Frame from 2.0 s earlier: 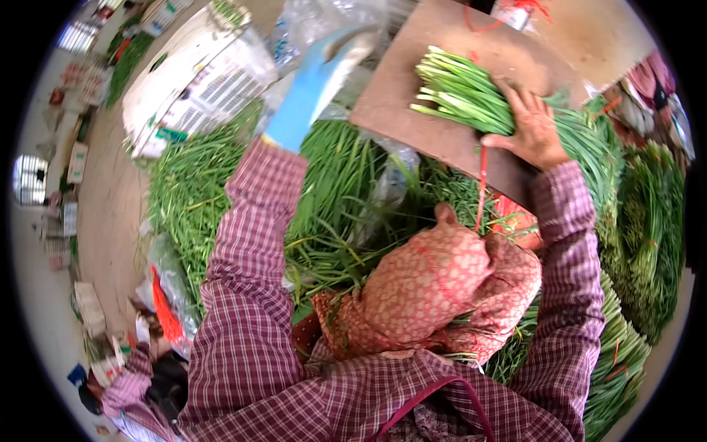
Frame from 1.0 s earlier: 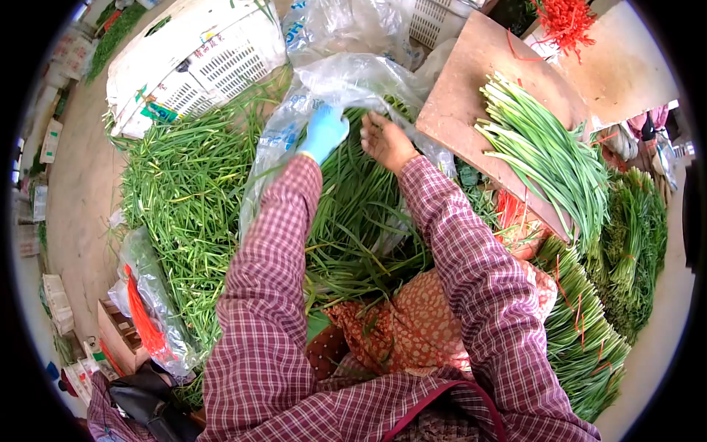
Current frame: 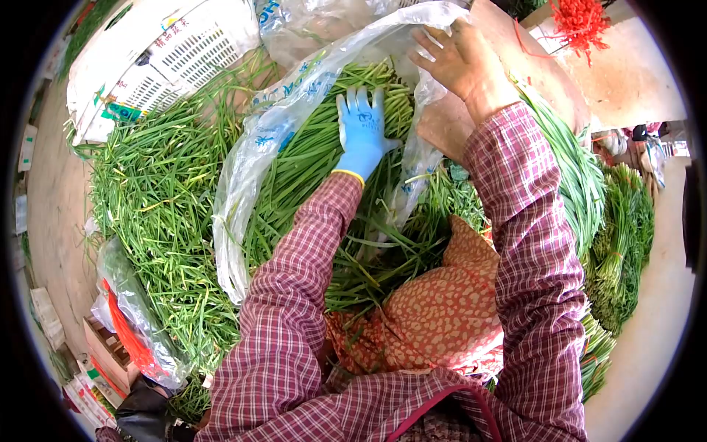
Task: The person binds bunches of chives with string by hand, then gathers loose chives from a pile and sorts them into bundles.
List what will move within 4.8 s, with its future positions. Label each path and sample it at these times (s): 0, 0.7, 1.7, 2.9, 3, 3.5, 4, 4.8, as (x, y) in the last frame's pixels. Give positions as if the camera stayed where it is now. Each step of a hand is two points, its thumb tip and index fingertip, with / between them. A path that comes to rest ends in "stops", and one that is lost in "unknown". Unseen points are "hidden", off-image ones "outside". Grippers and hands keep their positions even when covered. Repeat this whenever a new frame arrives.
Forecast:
clear plastic bag with blue print: (309, 88) (321, 72) (313, 73) stops
bunch of green chives: (348, 122) (342, 111) (292, 157) (519, 302) (517, 298) (543, 299) (502, 230) (383, 273)
left hand: (396, 141)/(376, 88) (349, 105)/(325, 79) (313, 184)/(285, 134) (457, 342)/(432, 263) (453, 332)/(462, 249) (469, 330)/(467, 248) (422, 283)/(475, 231) (289, 286)/(394, 276)
right hand: (447, 13)/(432, 8) (458, 19)/(441, 13) (268, 156)/(283, 112) (611, 262)/(608, 229) (608, 264)/(606, 225) (626, 299)/(628, 265) (544, 337)/(545, 232) (559, 329)/(578, 285)

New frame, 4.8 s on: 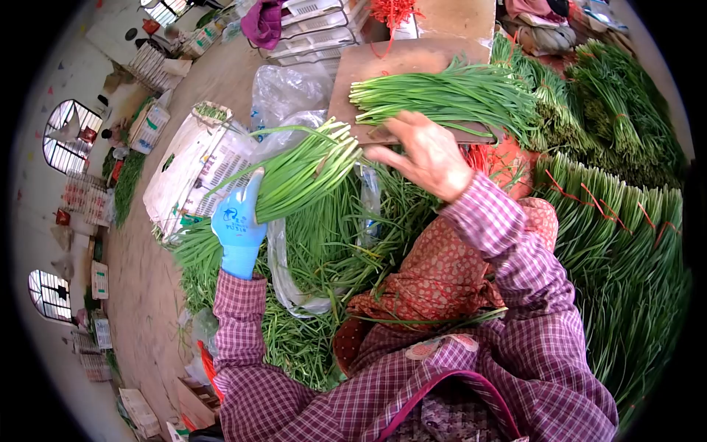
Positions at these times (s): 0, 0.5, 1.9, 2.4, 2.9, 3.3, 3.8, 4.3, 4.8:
bunch of green chives: (282, 186) (280, 193) (277, 195) (279, 196) (277, 211) (293, 220) (293, 236) (306, 239) (305, 239)
left hand: (259, 206)/(259, 169) (256, 210)/(262, 173) (274, 211)/(278, 165) (274, 212)/(269, 167) (280, 237)/(270, 207) (298, 246)/(312, 239) (296, 263)/(305, 266) (308, 277)/(316, 277) (307, 279)/(317, 278)
right hand: (371, 157)/(389, 133) (388, 153)/(396, 137) (336, 173)/(342, 176) (361, 163)/(369, 136) (409, 160)/(412, 152) (319, 193)/(339, 157) (398, 146)/(398, 138) (317, 152)/(314, 132) (347, 142)/(349, 128)

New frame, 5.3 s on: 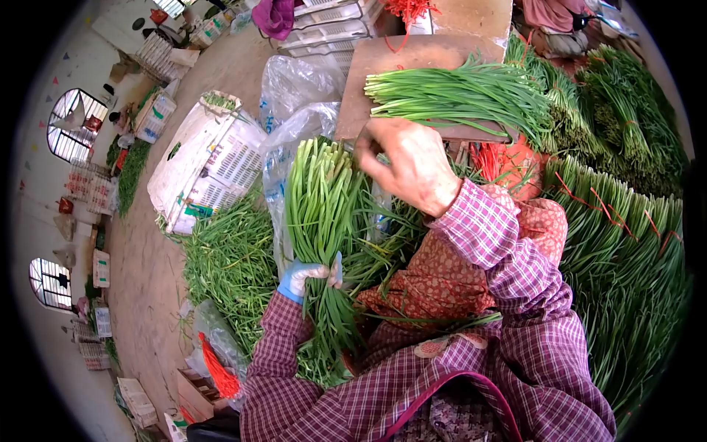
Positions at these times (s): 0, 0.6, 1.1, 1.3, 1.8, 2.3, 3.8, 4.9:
bunch of green chives: (320, 232) (324, 226) (320, 233) (308, 234) (311, 229) (305, 228) (346, 175) (398, 246)
left hand: (321, 272)/(337, 265) (329, 259)/(341, 256) (317, 271)/(335, 260) (308, 269)/(326, 269) (317, 271)/(325, 274) (304, 273)/(322, 271) (379, 203)/(345, 172) (357, 200)/(354, 156)
right hand: (365, 152)/(372, 145) (331, 198)/(353, 167) (398, 126)/(405, 119) (424, 141)/(429, 132) (337, 160)/(344, 147) (396, 151)/(403, 133) (327, 186)/(343, 129) (406, 208)/(390, 166)

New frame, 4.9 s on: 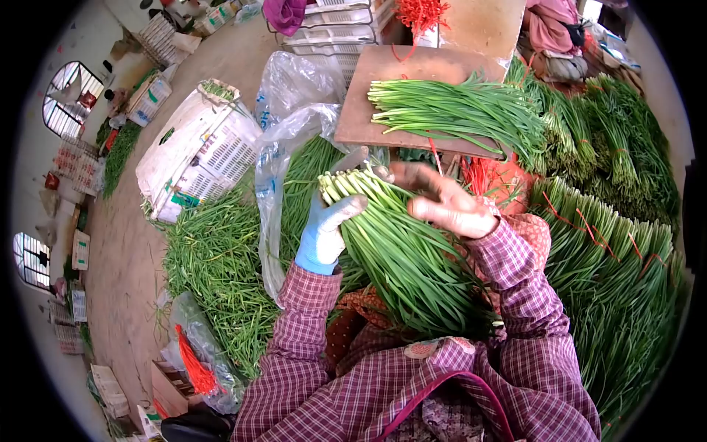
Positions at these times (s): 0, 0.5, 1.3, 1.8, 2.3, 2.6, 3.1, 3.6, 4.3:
bunch of green chives: (398, 249) (416, 248) (412, 243) (262, 234) (381, 210) (385, 224) (398, 248) (402, 267) (249, 184)
left hand: (362, 200)/(360, 157) (392, 203)/(384, 166) (365, 180)/(369, 170) (169, 162)/(174, 154) (320, 136)/(330, 116) (335, 148)/(343, 123) (377, 196)/(399, 186) (384, 200)/(399, 189) (135, 141)/(131, 128)
right hand: (410, 212)/(393, 171) (393, 178)/(384, 160) (397, 158)/(401, 151) (554, 81)/(549, 77) (324, 119)/(326, 109) (333, 110)/(338, 95) (402, 75)/(394, 70) (359, 171)/(379, 167) (411, 216)/(401, 202)

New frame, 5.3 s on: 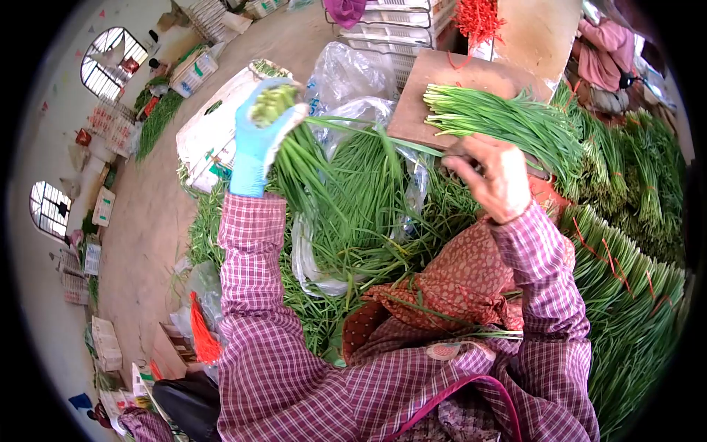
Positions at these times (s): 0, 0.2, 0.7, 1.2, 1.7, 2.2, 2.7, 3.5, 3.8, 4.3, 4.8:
bunch of green chives: (293, 144) (319, 156) (338, 176) (339, 173) (452, 235) (462, 242) (435, 241) (451, 238) (446, 247) (449, 244) (452, 244)
single long chive leaf: (387, 138) (417, 147) (435, 148) hidden hidden hidden hidden hidden hidden hidden hidden
left hand: (306, 108)/(295, 85) (334, 118)/(326, 96) (354, 142)/(349, 117) (358, 137)/(350, 114) (535, 295)/(533, 291) (521, 317)/(518, 309) (529, 313)/(531, 301) (521, 297)/(511, 296) (521, 292)/(509, 302) (521, 303)/(516, 294) (520, 306)/(516, 297)
right hand: (448, 162)/(458, 156) (475, 170)/(479, 164) (501, 160)/(502, 155) (465, 179)/(471, 143) (508, 209)/(508, 182) (504, 214)/(512, 218) (432, 224)/(426, 214) (430, 182)/(424, 164) (428, 210)/(422, 202) (443, 205)/(432, 201) (453, 224)/(447, 214)

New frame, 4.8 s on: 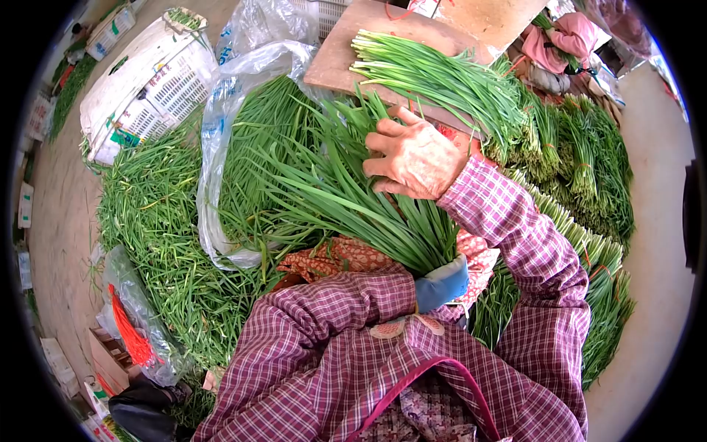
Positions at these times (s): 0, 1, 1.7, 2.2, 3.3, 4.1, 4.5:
bunch of green chives: (376, 204) (384, 198) (384, 198) (299, 173) (383, 6) (440, 77) (417, 68)
left hand: (456, 270)/(452, 261) (453, 259)/(445, 256) (458, 285)/(462, 278) (213, 147)/(212, 103) outside (408, 27)/(397, 13) (414, 38)/(406, 33)
right hand: (386, 185)/(378, 173) (375, 128)/(371, 118) (400, 75)/(402, 63) (387, 83)/(387, 26) (348, 74)/outside (424, 75)/(417, 43) (411, 53)/(417, 30)

